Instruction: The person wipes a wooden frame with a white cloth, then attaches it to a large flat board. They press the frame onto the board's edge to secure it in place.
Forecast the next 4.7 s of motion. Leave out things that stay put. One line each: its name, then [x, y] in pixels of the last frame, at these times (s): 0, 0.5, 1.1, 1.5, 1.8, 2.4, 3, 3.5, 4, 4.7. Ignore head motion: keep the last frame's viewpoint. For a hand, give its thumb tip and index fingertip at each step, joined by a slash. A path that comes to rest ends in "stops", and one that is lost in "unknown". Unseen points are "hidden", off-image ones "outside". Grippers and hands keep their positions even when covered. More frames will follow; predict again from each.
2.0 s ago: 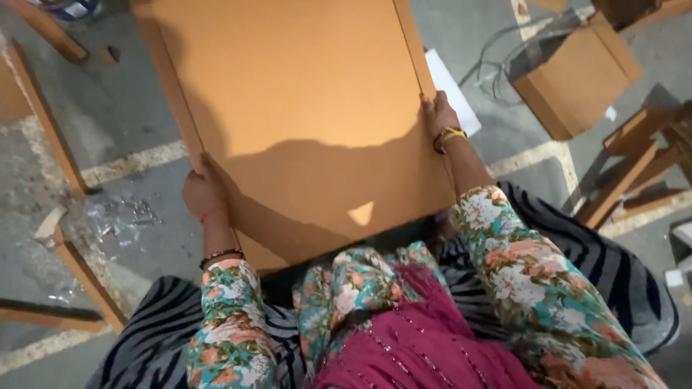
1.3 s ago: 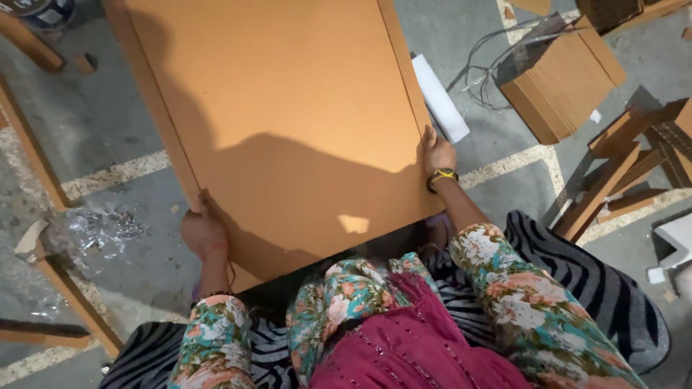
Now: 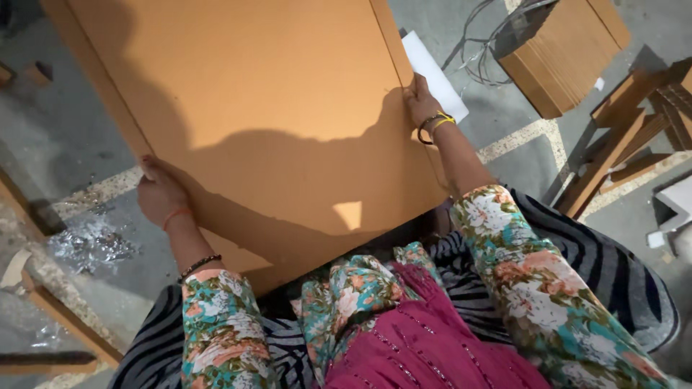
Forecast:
large brown board with framed edges: [259, 113] [254, 113] [267, 125] [261, 104] [252, 98] [251, 98] [245, 92] [242, 94] [246, 98] [309, 99]
left hand: [145, 159]/[162, 175] [143, 155]/[159, 171] [155, 154]/[165, 168] [155, 156]/[163, 166] [152, 153]/[160, 166] [164, 178]/[164, 194] [158, 175]/[160, 191] [146, 176]/[161, 190] [142, 177]/[160, 194] [186, 180]/[187, 194]
right hand: [407, 93]/[417, 73] [399, 72]/[407, 53] [398, 78]/[402, 69] [425, 126]/[432, 117] [447, 158]/[444, 144] [437, 174]/[432, 142] [425, 136]/[425, 121] [417, 121]/[424, 112] [407, 101]/[413, 96] [410, 81]/[428, 81]

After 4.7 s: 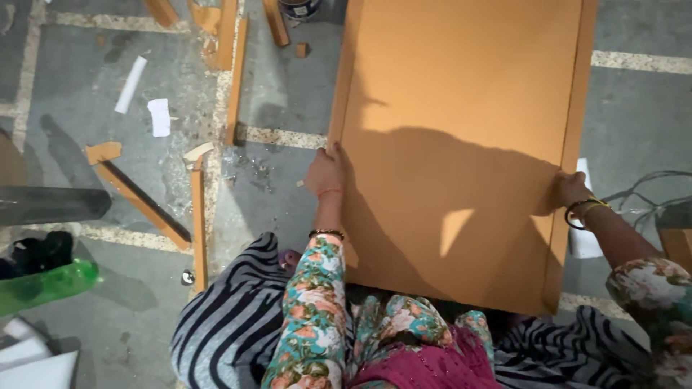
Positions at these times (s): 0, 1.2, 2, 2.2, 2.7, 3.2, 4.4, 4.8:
large brown board with framed edges: [460, 135] [460, 146] [453, 131] [456, 126] [457, 126] [451, 116] [455, 111] [458, 127]
left hand: [336, 145]/[326, 156] [333, 144]/[322, 154] [347, 151]/[331, 157] [348, 153]/[332, 161] [347, 151]/[334, 163] [347, 134]/[331, 147] [354, 112]/[338, 123] [359, 119]/[343, 130]
right hand: [557, 166]/[573, 176] [573, 123]/[588, 129] [557, 190]/[561, 194] [558, 190]/[559, 193] [560, 189]/[563, 186] [569, 162]/[570, 163] [576, 102]/[587, 98] [571, 169]/[582, 171]

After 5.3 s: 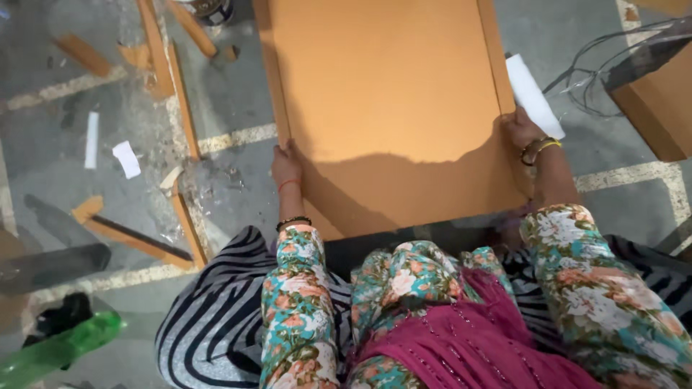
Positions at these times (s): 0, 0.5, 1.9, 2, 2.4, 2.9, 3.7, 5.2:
large brown board with framed edges: [389, 92] [375, 96] [354, 98] [353, 99] [352, 93] [343, 95] [374, 86] [372, 93]
left hand: [288, 142]/[282, 151] [279, 136]/[275, 149] [247, 114]/[247, 130] [250, 116]/[250, 133] [254, 112]/[255, 131] [250, 115]/[251, 134] [285, 125]/[276, 136] [286, 162]/[287, 178]
right hand: [497, 114]/[503, 101] [498, 90]/[510, 74] [486, 43]/[494, 37] [484, 39]/[496, 33] [478, 29]/[481, 26] outside [487, 72]/[502, 74] [500, 111]/[503, 119]

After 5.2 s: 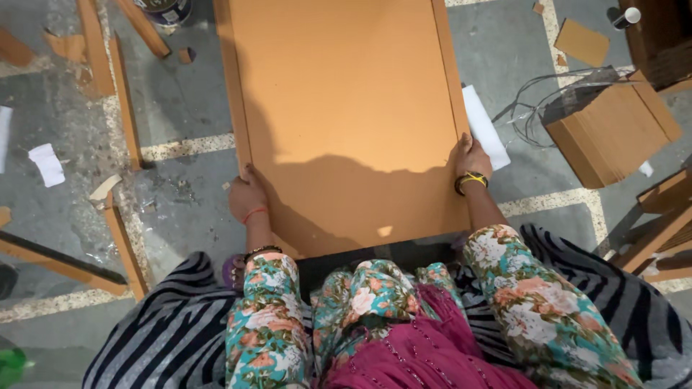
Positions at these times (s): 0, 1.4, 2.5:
large brown board with framed edges: [346, 103] [330, 106] [341, 125]
left hand: [248, 166]/[249, 183] [220, 121]/[219, 140] [239, 165]/[241, 176]
right hand: [466, 135]/[468, 142] [452, 73]/[460, 79] [464, 136]/[470, 143]

